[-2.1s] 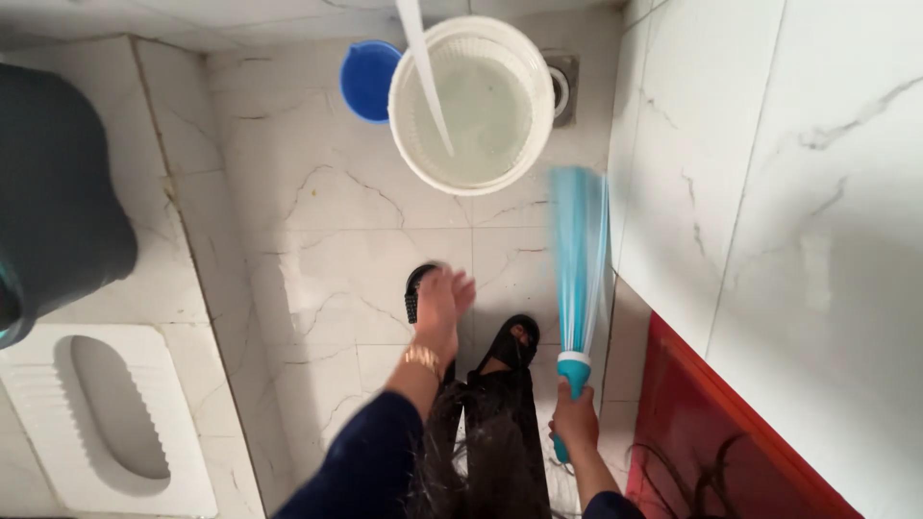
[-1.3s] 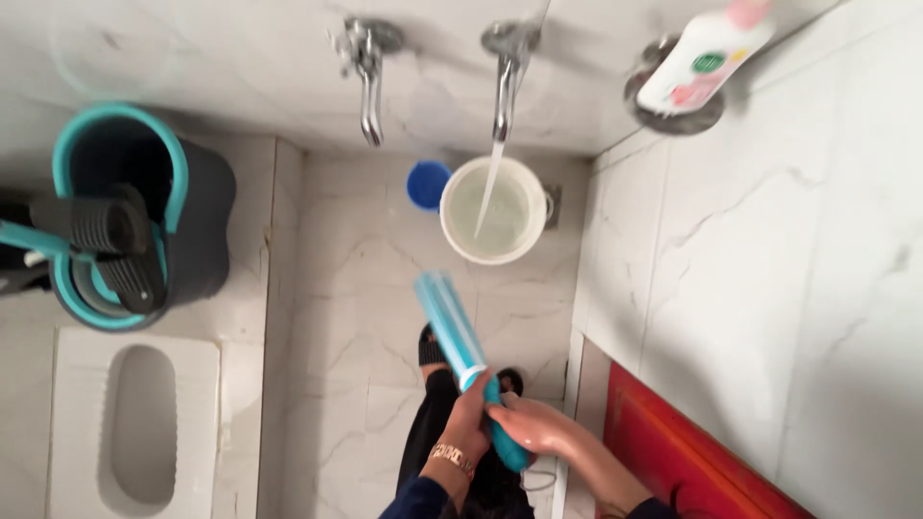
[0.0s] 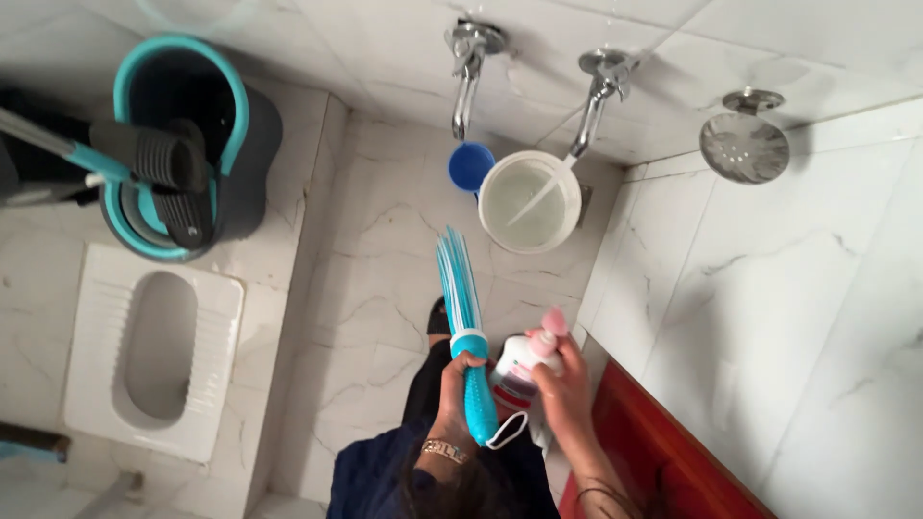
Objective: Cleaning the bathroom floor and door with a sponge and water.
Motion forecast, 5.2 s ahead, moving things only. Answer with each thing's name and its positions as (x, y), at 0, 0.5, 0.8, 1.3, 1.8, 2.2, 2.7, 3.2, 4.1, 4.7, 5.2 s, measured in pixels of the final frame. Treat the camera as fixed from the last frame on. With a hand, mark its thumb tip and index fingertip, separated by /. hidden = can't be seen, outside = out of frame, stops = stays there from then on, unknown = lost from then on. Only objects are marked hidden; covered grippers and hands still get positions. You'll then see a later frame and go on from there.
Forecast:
turquoise and white plastic hand broom: (467, 332) (478, 402) (423, 439) (352, 496) (323, 495) (315, 492) (319, 484) (319, 484) (310, 488) (354, 451) (472, 357)
white soap bottle with pink pump: (525, 363) (551, 388) (489, 413) (392, 431) (341, 437) (338, 436) (340, 434) (347, 436) (349, 434) (415, 401) (720, 207)
left hand: (481, 358)/(500, 359) (511, 426)/(529, 408) (464, 461)/(473, 451) (379, 490)/(390, 487) (346, 491)/(355, 486) (336, 486)/(345, 481) (341, 480)/(350, 476) (341, 479)/(350, 476) (331, 484)/(342, 480) (380, 447)/(388, 446) (497, 366)/(502, 366)
right hand: (535, 370)/(542, 330) (515, 416)/(552, 354) (447, 449)/(456, 388) (342, 468)/(307, 434) (282, 478)/(231, 446) (276, 477)/(229, 445) (280, 477)/(233, 443) (288, 474)/(242, 446) (299, 472)/(249, 468) (359, 433)/(364, 378) (687, 233)/(732, 185)

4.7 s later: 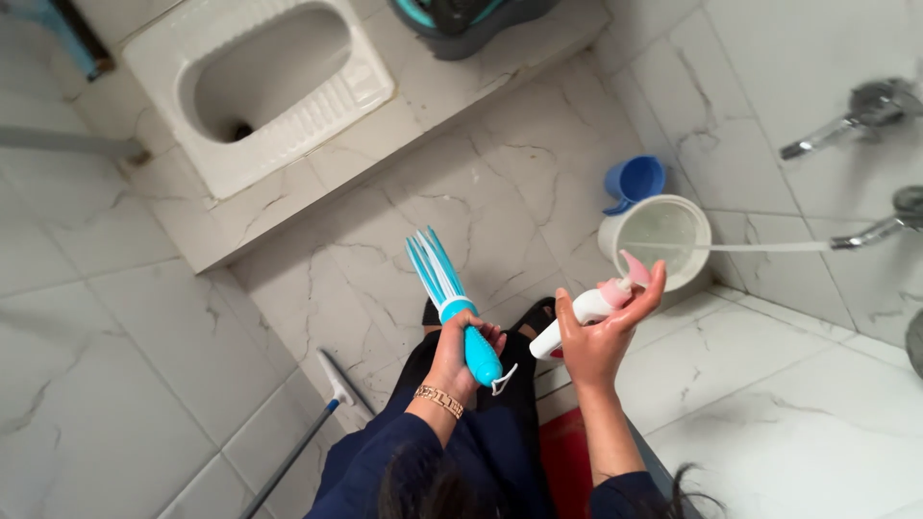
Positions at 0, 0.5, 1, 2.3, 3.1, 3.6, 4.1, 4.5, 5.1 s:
turquoise and white plastic hand broom: (453, 303) (617, 315) (657, 315) (514, 232) (510, 235) (525, 213) (478, 231) (428, 268) (402, 289)
white soap bottle with pink pump: (584, 310) (915, 372) outside hidden hidden hidden hidden hidden hidden
left hand: (480, 317)/(485, 323) (633, 338)/(632, 341) (672, 339)/(670, 343) (468, 289)/(479, 287) (439, 294)/(453, 294) (439, 295)/(453, 296) (445, 291)/(460, 292) (453, 296)/(468, 297) (436, 296)/(450, 295)
right hand: (563, 296)/(649, 261) (878, 366)/outside outside (533, 286)/(549, 275) (517, 292)/(532, 284) (525, 277)/(544, 266) (505, 278)/(518, 266) (485, 284)/(487, 265) (455, 299)/(460, 282)

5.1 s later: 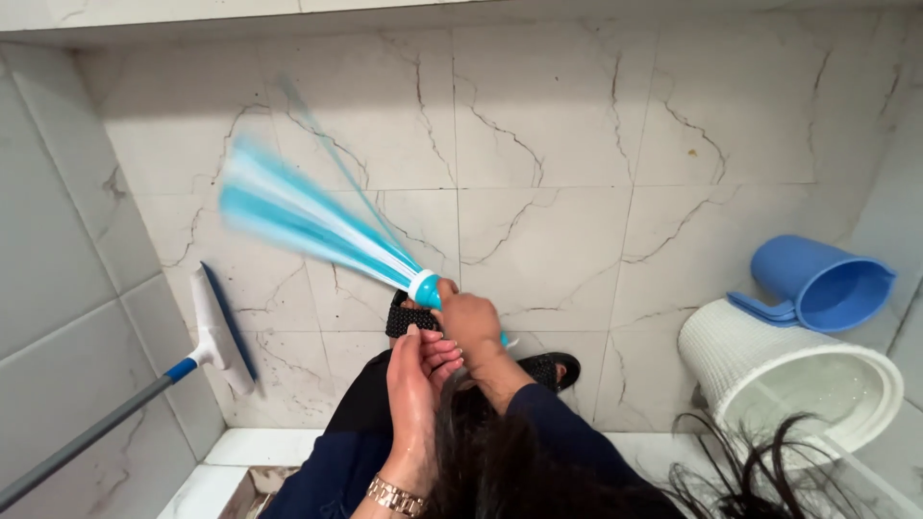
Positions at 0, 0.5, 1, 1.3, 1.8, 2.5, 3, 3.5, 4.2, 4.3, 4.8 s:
turquoise and white plastic hand broom: (361, 252) (535, 280) (738, 227) (752, 237) (573, 311) (510, 370) (584, 440) (618, 457) (633, 459) (597, 449) (622, 462)
left hand: (409, 330)/(436, 340) (437, 330)/(455, 341) (482, 340)/(498, 352) (525, 353)/(534, 366) (509, 444)/(499, 438) (475, 417)/(472, 431) (501, 452)/(491, 466) (526, 483)/(517, 491) (511, 456)/(501, 469) stops
right hand: (437, 309)/(457, 286) (555, 369)/(582, 357) (659, 304)/(673, 315) (656, 314)/(685, 326) (552, 406)/(574, 405) (466, 434)/(474, 435) (521, 455)/(501, 452) (567, 467)/(543, 456) (562, 466)/(539, 458) (549, 470)/(527, 460) (568, 468)/(546, 451)

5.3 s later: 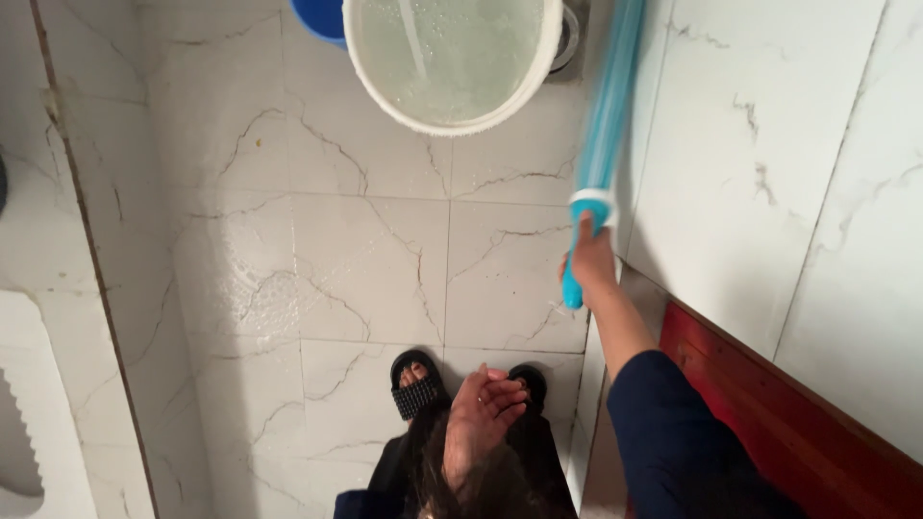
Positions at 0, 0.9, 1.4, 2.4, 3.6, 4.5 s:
turquoise and white plastic hand broom: (603, 141) (573, 222) (468, 299) (361, 339) (308, 189) (308, 242)
left hand: (480, 370)/(500, 378) (473, 373)/(493, 380) (454, 378)/(475, 386) (332, 419)/(352, 419) (335, 422)/(354, 423) (311, 415)/(335, 413)
right hand: (589, 213)/(585, 230) (553, 304)/(552, 315) (511, 379)/(532, 366) (441, 340)/(446, 314) (362, 264)/(389, 235) (366, 306)/(388, 275)

